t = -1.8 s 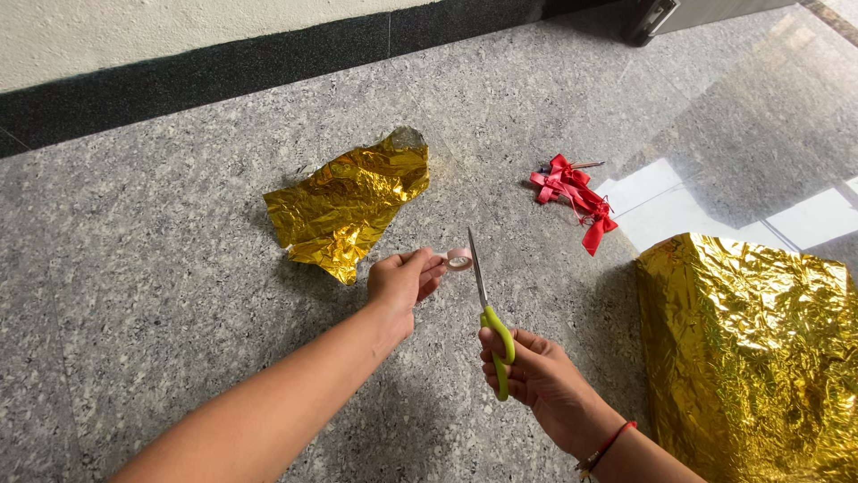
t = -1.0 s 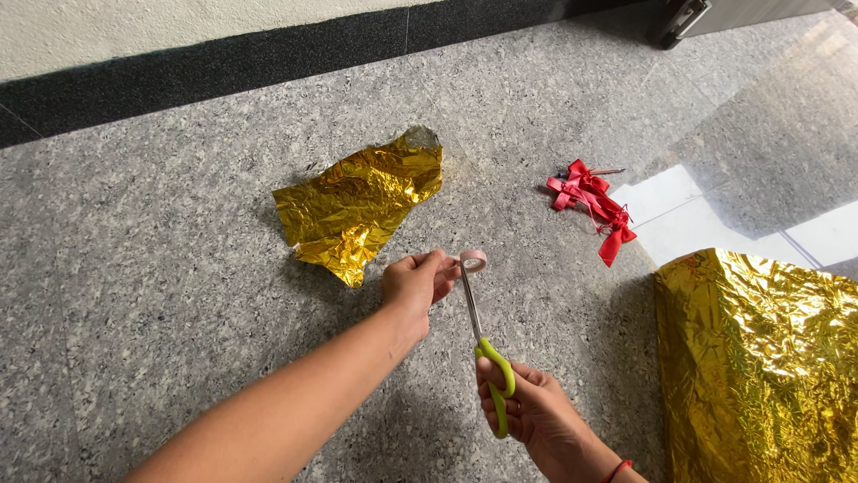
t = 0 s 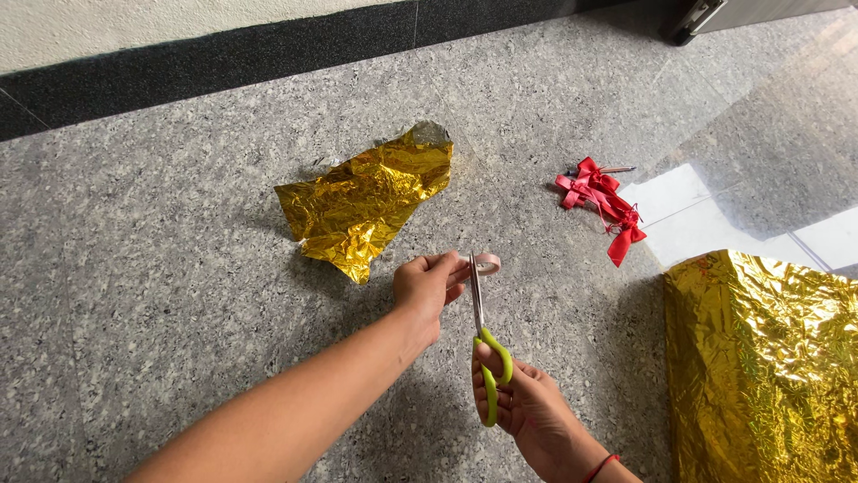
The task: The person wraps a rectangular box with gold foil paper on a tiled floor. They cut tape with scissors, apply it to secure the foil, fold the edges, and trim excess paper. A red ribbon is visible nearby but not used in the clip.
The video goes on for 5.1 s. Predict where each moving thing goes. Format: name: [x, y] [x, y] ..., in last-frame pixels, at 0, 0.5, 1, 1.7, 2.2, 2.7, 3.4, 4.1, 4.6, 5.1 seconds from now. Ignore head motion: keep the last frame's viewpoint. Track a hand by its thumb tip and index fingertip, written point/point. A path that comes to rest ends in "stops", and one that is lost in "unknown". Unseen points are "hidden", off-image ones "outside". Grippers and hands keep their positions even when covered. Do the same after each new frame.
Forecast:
green-handled scissors: [483, 338] [478, 335] [477, 336] [484, 335] [485, 334] [486, 335] [517, 316] [516, 293] [514, 293] [510, 300]
small roll of clear tape: [487, 263] [485, 266] [483, 267] [480, 266] [479, 262] [479, 256] [459, 253] stops
left hand: [452, 255]/[455, 262] [452, 258]/[455, 261] [451, 259]/[454, 262] [447, 257]/[448, 261] [448, 248]/[450, 251] [447, 245]/[449, 251] [435, 242]/[433, 249] [430, 242]/[433, 249] [440, 244]/[441, 249] [453, 244]/[455, 253]
right hand: [490, 349]/[474, 360] [484, 346]/[468, 357] [484, 349]/[467, 356] [489, 350]/[472, 357] [492, 347]/[475, 357] [493, 348]/[475, 352] [505, 336]/[517, 347] [518, 320]/[536, 318] [518, 325]/[538, 318] [521, 327]/[536, 321]

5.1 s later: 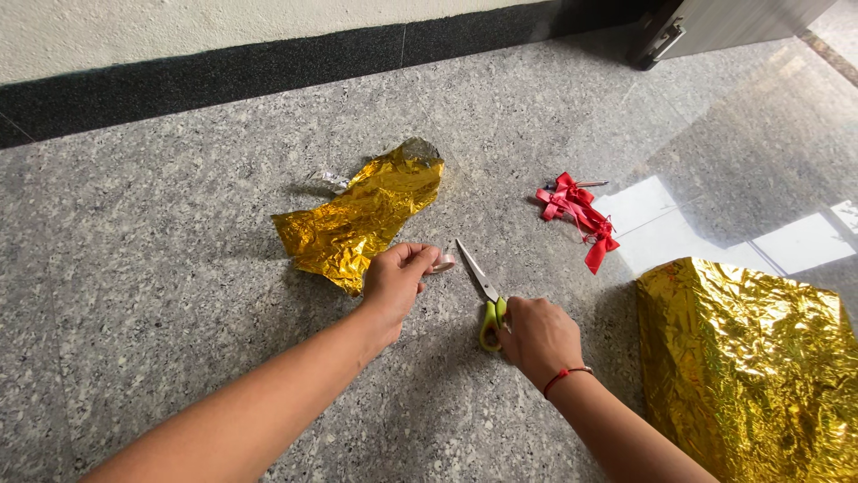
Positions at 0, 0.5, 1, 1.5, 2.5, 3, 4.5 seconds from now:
left hand: [435, 251]/[438, 260] [454, 261]/[455, 270] [472, 271]/[472, 279] [497, 283]/[497, 292] [511, 299]/[512, 310] [527, 311]/[524, 321] [580, 348]/[565, 350]
right hand: [502, 329]/[515, 323] [533, 344]/[539, 323] [591, 371]/[598, 325] [646, 391]/[694, 320] [677, 409]/[732, 332] [654, 414]/[663, 376] [663, 463]/[669, 401]

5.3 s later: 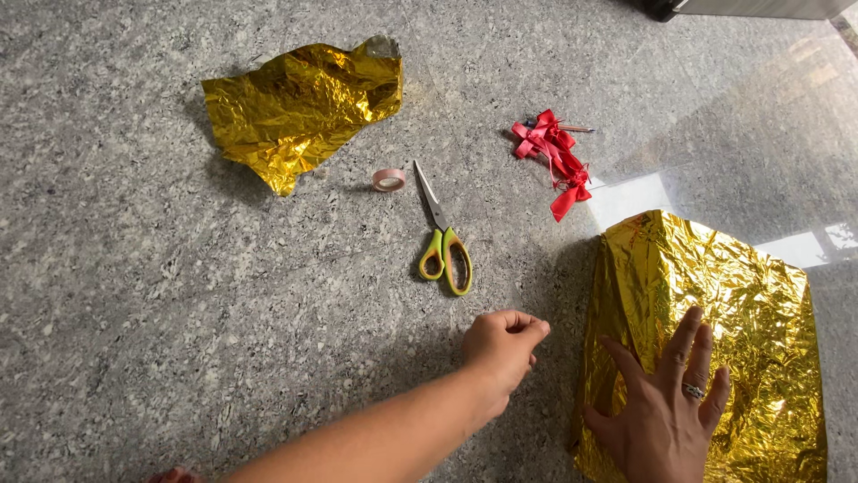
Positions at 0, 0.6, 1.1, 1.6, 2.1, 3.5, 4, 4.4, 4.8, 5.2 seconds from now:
left hand: [547, 327]/[543, 337] [557, 347]/[557, 355] [572, 363]/[576, 370] [577, 362]/[579, 372] [576, 365]/[585, 375] [583, 348]/[583, 395] [575, 360]/[577, 416] [586, 364]/[573, 418] [573, 372]/[570, 426] [596, 386]/[584, 414]
right hand: [584, 415]/[610, 337] [577, 413]/[613, 329] [574, 408]/[610, 327] [567, 408]/[610, 328] [571, 408]/[611, 332] [591, 393]/[612, 331] [583, 379]/[610, 328] [586, 381]/[610, 327] [567, 392]/[615, 326] [584, 399]/[620, 333]

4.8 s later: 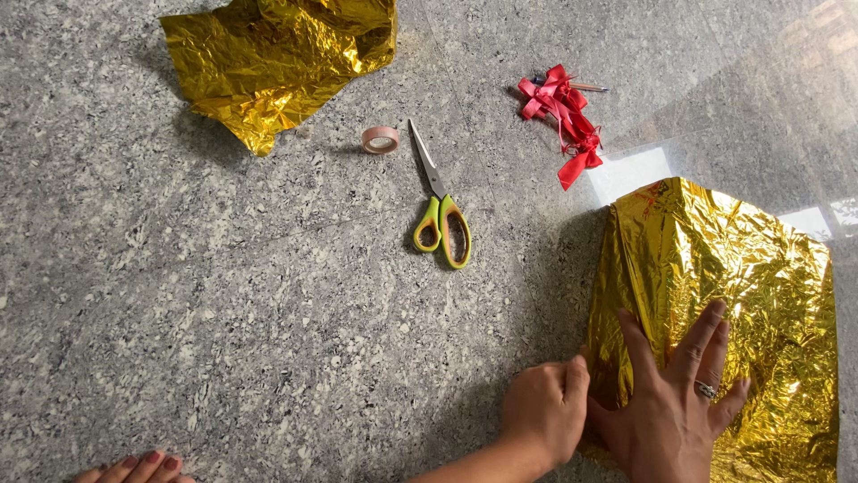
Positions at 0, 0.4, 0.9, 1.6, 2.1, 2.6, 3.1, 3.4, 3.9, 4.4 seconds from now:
left hand: [579, 356]/[573, 411] [604, 372]/[588, 399] [580, 357]/[572, 406] [631, 349]/[601, 295] [668, 367]/[632, 300] [675, 388]/[649, 290] [682, 392]/[653, 290] [684, 393]/[656, 289] [681, 387]/[657, 287] [687, 380]/[653, 268]
right hand: [571, 377]/[627, 309] [588, 384]/[630, 317] [574, 397]/[667, 314] [676, 358]/[728, 314] [701, 347]/[727, 303] [740, 372]/[765, 338] [774, 398]/[796, 366] [799, 414]/[816, 384] [845, 478]/[808, 455] outside/[848, 449]

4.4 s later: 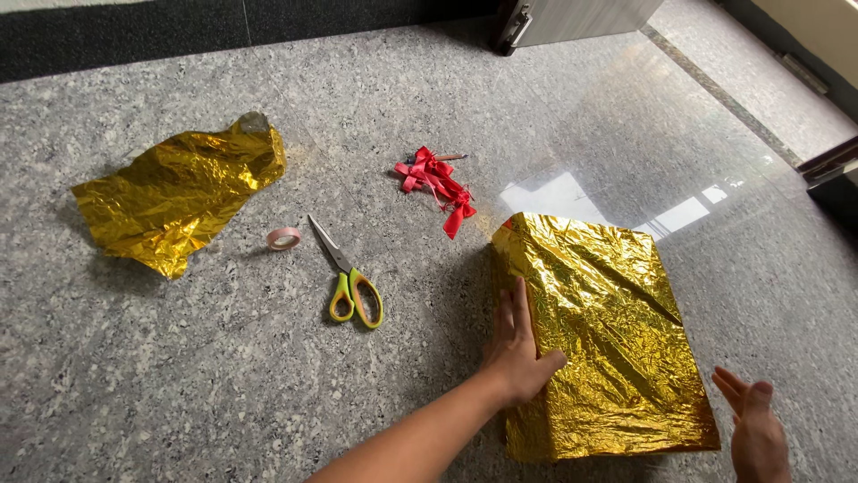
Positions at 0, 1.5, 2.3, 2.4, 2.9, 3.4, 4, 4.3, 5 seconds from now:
small roll of clear tape: [283, 239] [283, 239] [279, 230] [279, 232] [296, 236] [363, 259] [414, 293] [423, 299] [439, 308]
left hand: [564, 356]/[514, 278] [350, 259]/[360, 240] [273, 238]/[267, 212] [277, 237]/[272, 215] [293, 240]/[292, 232] [350, 264]/[349, 252] [403, 295]/[407, 269] [412, 302]/[411, 272] [427, 307]/[428, 297]
right hand: [771, 380]/[718, 370] [501, 293]/[496, 263] [442, 292]/[435, 260] [438, 294]/[431, 261] [430, 295]/[429, 258] [430, 300]/[434, 259] [436, 311]/[439, 278] [434, 311]/[433, 294] [441, 324]/[443, 303]

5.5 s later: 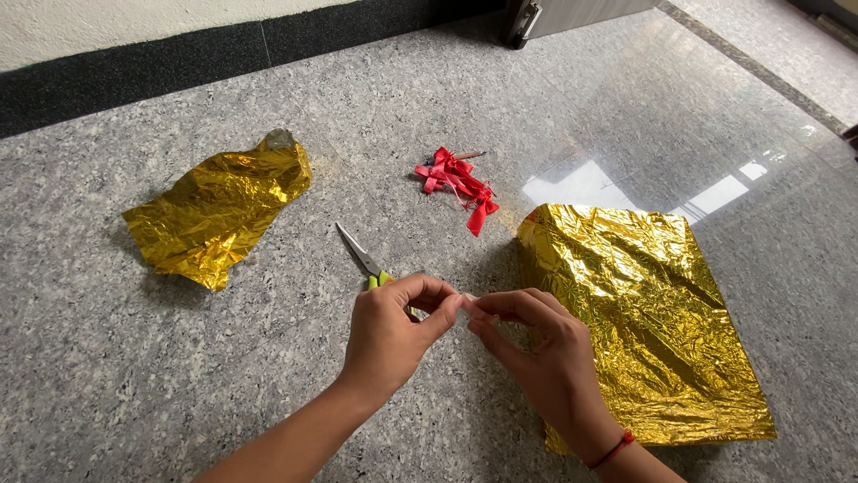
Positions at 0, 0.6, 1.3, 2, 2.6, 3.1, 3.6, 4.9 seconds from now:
small roll of clear tape: [475, 309] [473, 300] [480, 300] [490, 261] [481, 226] [434, 202] [381, 206] [350, 208]
left hand: [458, 302]/[455, 303] [454, 287]/[455, 297] [457, 280]/[464, 293] [470, 246]/[468, 254] [458, 212]/[449, 221] [407, 189]/[400, 201] [347, 195]/[356, 205] [323, 209]/[329, 214]
right hand: [475, 326]/[480, 305] [477, 316]/[478, 299] [488, 320]/[489, 301] [496, 282]/[497, 258] [498, 255]/[501, 235] [463, 237]/[466, 216] [418, 238]/[420, 220] [390, 244]/[399, 232]

